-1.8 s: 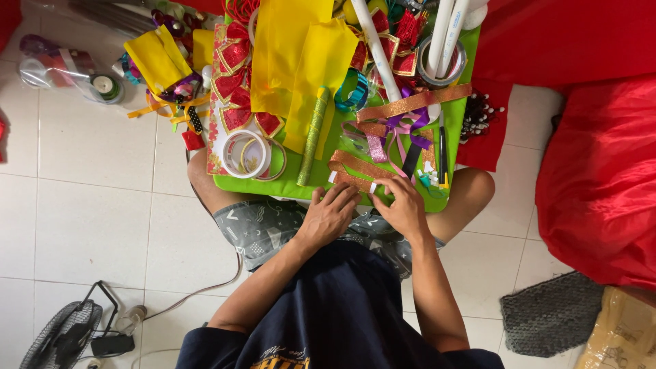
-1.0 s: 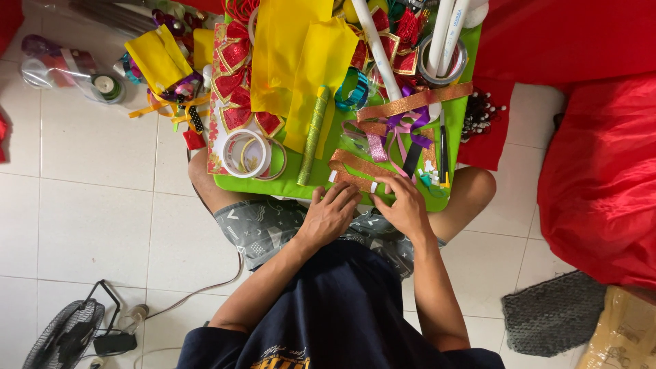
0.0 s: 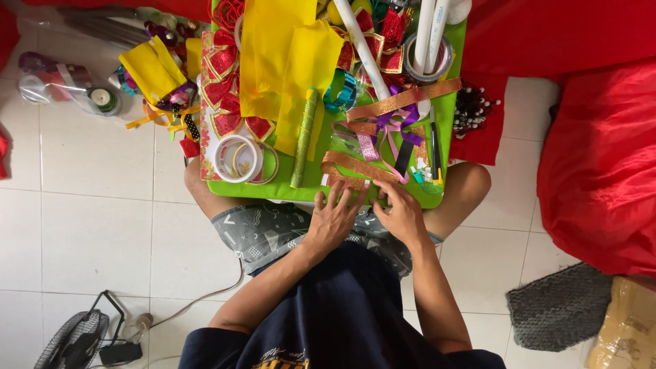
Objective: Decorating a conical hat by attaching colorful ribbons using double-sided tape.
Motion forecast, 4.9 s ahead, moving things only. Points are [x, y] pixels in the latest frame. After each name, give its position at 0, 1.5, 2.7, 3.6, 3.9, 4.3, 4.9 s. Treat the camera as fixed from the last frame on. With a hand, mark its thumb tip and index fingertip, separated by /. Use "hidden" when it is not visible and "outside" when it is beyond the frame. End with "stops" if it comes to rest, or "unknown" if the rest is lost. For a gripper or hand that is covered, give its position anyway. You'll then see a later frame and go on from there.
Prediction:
short copper glitter ribbon: [345, 181] [345, 181] [345, 178] [333, 197] stops
white tape backing strip: [367, 183] [367, 183] hidden [354, 195] [343, 189] [340, 193] [336, 190]
left hand: [352, 207]/[368, 187] [349, 206]/[364, 187] [321, 194]/[330, 190] [344, 205]/[347, 192] [340, 192]/[339, 188] [339, 199]/[336, 197] [334, 192]/[332, 192]
right hand: [375, 203]/[374, 183] [371, 197]/[366, 176] [358, 188]/[360, 176] [349, 205]/[345, 202] [350, 201]/[358, 179] [342, 197]/[341, 193] [343, 189]/[335, 193]

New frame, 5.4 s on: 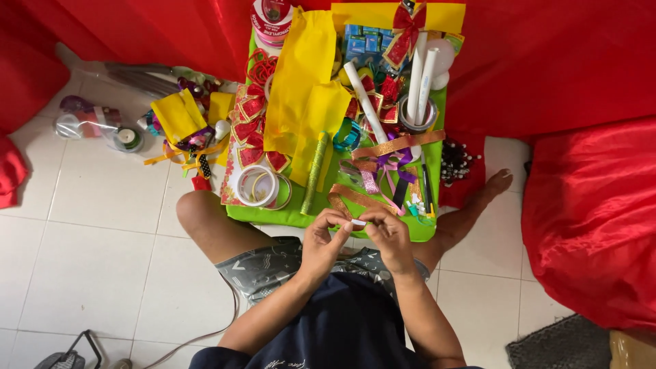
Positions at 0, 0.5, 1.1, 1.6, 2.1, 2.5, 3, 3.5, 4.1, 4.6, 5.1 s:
right hand: [367, 228]/[360, 218] [358, 230]/[356, 234] [356, 229]/[353, 233] [355, 228]/[351, 231] [360, 226]/[357, 230] [354, 231]/[354, 224] [357, 232]/[367, 217] [357, 233]/[368, 208] [358, 233]/[365, 215] [360, 232]/[364, 221] [361, 229]/[363, 226]

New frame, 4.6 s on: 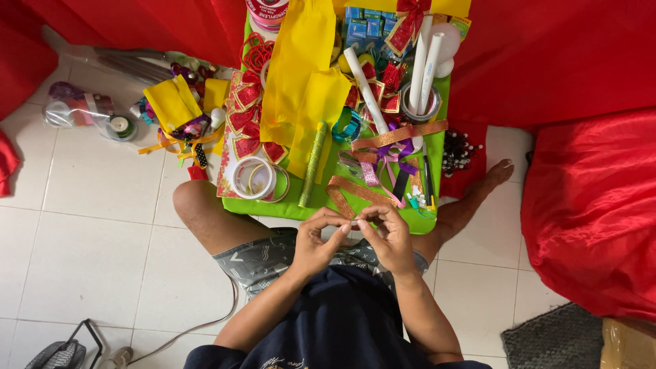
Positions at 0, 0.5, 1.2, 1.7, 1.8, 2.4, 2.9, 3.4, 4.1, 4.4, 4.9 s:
short copper glitter ribbon: [350, 221] [350, 223] [354, 229] [353, 229] [353, 229] [352, 229] [352, 225] [329, 209] [337, 212] [350, 223] [350, 224]
white tape backing strip: hidden hidden hidden hidden hidden hidden [373, 218] [427, 207] hidden hidden hidden
left hand: [353, 228]/[353, 226] [353, 229]/[353, 224] [354, 234]/[356, 229] [352, 234]/[354, 230] [352, 234]/[354, 230] [353, 234]/[356, 229] [355, 227]/[355, 221] [334, 208]/[333, 202] [341, 212]/[340, 206] [351, 223]/[351, 216] [351, 225]/[352, 218]
right hand: [358, 224]/[363, 213] [359, 222]/[361, 219] [357, 230]/[357, 226] [356, 232]/[356, 228] [357, 233]/[357, 228] [359, 230]/[359, 227] [381, 216]/[377, 216] [432, 210]/[432, 208] [388, 215]/[385, 209] [350, 229]/[351, 222] [349, 229]/[349, 223]

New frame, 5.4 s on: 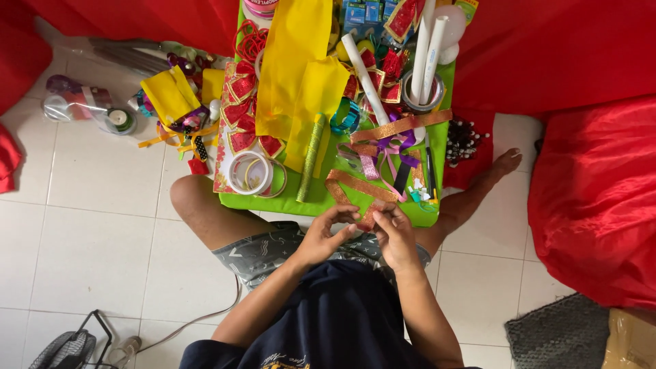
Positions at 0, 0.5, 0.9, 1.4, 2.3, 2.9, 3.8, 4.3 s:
short copper glitter ribbon: [367, 219] [354, 211] [353, 210] [356, 209] [353, 215] [354, 212] [346, 214] [346, 215]
left hand: [356, 228]/[358, 209] [355, 222]/[350, 213] [352, 222]/[349, 213] [360, 230]/[348, 212] [356, 226]/[342, 213] [359, 230]/[341, 211] [359, 233]/[344, 222] [361, 233]/[348, 226]
right hand: [373, 212]/[377, 209] [369, 212]/[363, 208] [361, 223]/[360, 223] [360, 223]/[358, 222] [365, 220]/[359, 225] [370, 218]/[365, 225] [361, 231]/[361, 225] [360, 229]/[360, 225]

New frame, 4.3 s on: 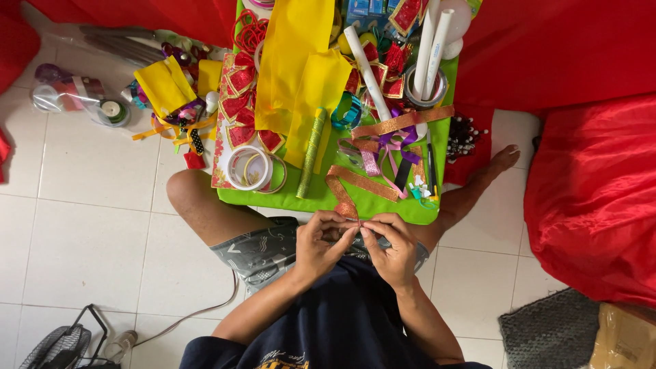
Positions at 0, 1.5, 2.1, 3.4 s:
white tape backing strip: hidden hidden [366, 229] [427, 196]
left hand: [361, 230]/[349, 222] [356, 228]/[346, 222] [361, 230]/[351, 222] [350, 221]/[337, 210]
right hand: [360, 226]/[361, 222] [362, 223]/[361, 222] [365, 225]/[362, 222] [429, 202]/[429, 201]

